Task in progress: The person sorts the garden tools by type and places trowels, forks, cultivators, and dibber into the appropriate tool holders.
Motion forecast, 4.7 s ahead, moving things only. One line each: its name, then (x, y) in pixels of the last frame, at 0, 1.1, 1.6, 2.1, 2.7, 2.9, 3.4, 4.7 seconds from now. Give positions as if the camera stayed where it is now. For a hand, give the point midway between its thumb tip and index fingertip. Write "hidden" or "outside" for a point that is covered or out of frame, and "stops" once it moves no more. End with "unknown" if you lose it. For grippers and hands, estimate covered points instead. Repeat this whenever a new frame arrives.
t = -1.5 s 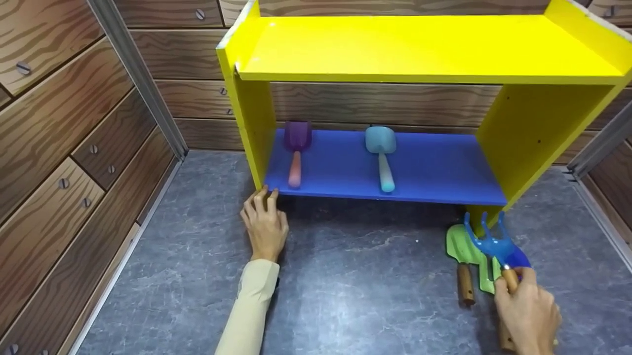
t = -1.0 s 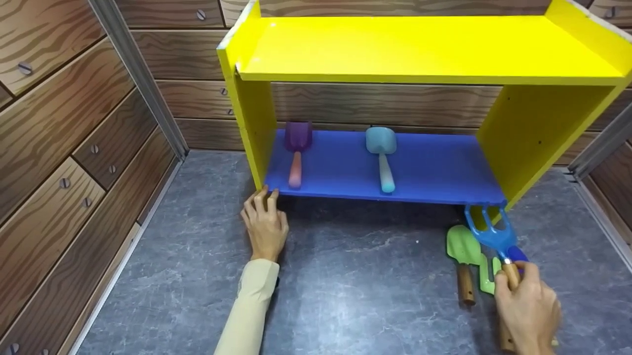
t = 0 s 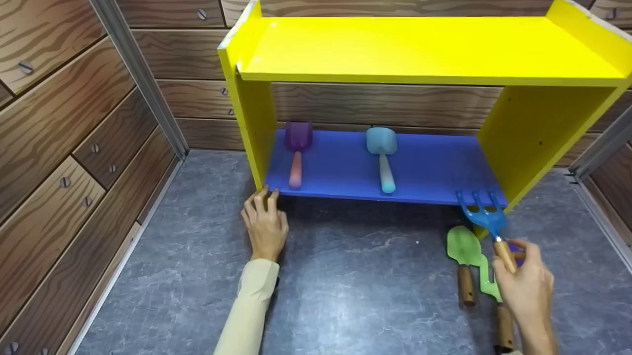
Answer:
blue three-prong cultivator with wooden handle: (494, 231) (472, 193) (457, 173) (457, 165) stops
right hand: (509, 251) (490, 230) (477, 210) (474, 206) (475, 212) (474, 220) (474, 233) (475, 266)

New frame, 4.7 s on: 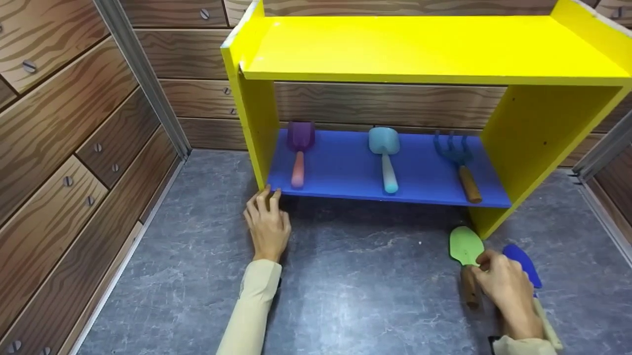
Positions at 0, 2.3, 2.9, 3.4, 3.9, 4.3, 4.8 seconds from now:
light green trowel with wooden handle: (466, 260) (463, 261) (455, 257) (448, 252) (435, 251) (425, 246) (416, 241)
right hand: (478, 266) (482, 279) (469, 272) (469, 276) (457, 271) (446, 266) (438, 262)

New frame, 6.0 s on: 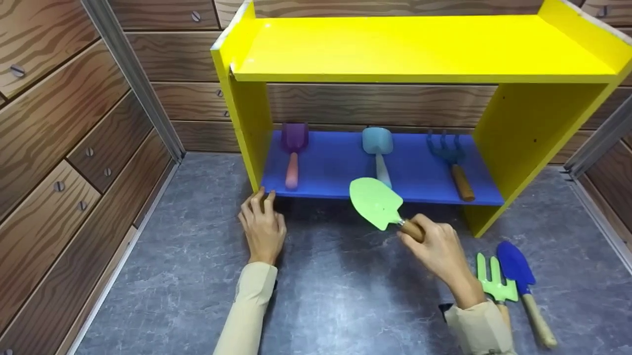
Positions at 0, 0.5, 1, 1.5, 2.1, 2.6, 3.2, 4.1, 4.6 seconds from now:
light green trowel with wooden handle: (392, 218) (383, 206) (379, 189) (374, 177) (370, 154) (368, 134) (364, 117) (340, 75) (314, 55)
right hand: (412, 237) (407, 224) (403, 208) (397, 198) (391, 176) (389, 159) (395, 144) (379, 98) (326, 84)

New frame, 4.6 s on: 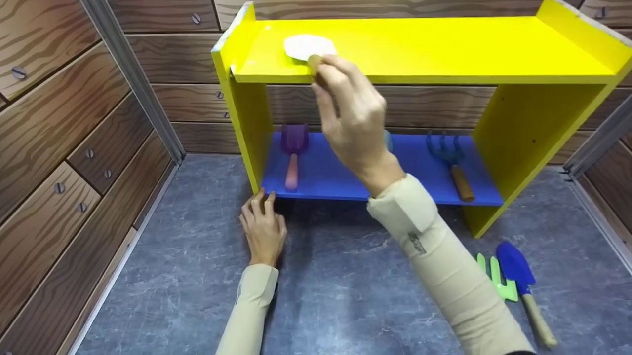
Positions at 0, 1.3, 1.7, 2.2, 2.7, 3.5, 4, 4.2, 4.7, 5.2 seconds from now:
light green trowel with wooden handle: (314, 56) (287, 33) stops
right hand: (327, 85) (290, 64) (297, 67) (307, 72) (319, 86) (344, 116) (374, 125) (382, 133) (391, 153) (406, 159)

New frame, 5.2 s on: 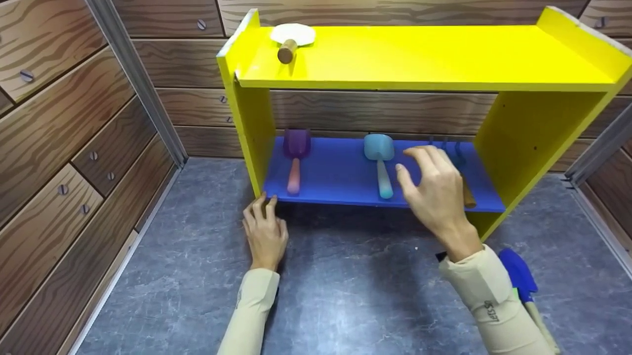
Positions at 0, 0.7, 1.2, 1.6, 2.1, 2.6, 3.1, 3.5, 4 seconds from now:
right hand: (407, 165) (427, 175) (442, 194) (453, 208) (463, 222) (471, 234) (481, 247) (485, 257) (489, 268)

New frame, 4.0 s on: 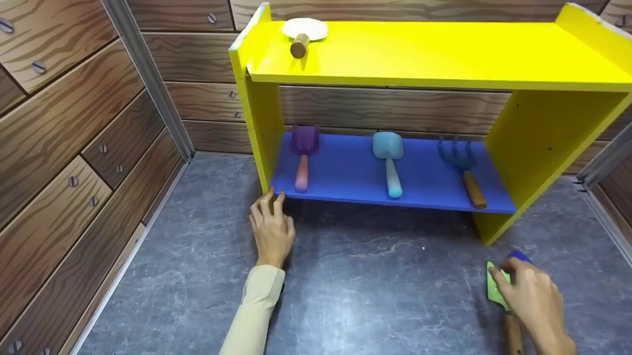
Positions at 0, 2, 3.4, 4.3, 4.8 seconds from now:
light green garden fork with wooden handle: (500, 298) (508, 302) (494, 266) (483, 258) (478, 254)
right hand: (498, 270) (511, 325) (512, 293) (499, 282) (493, 282)

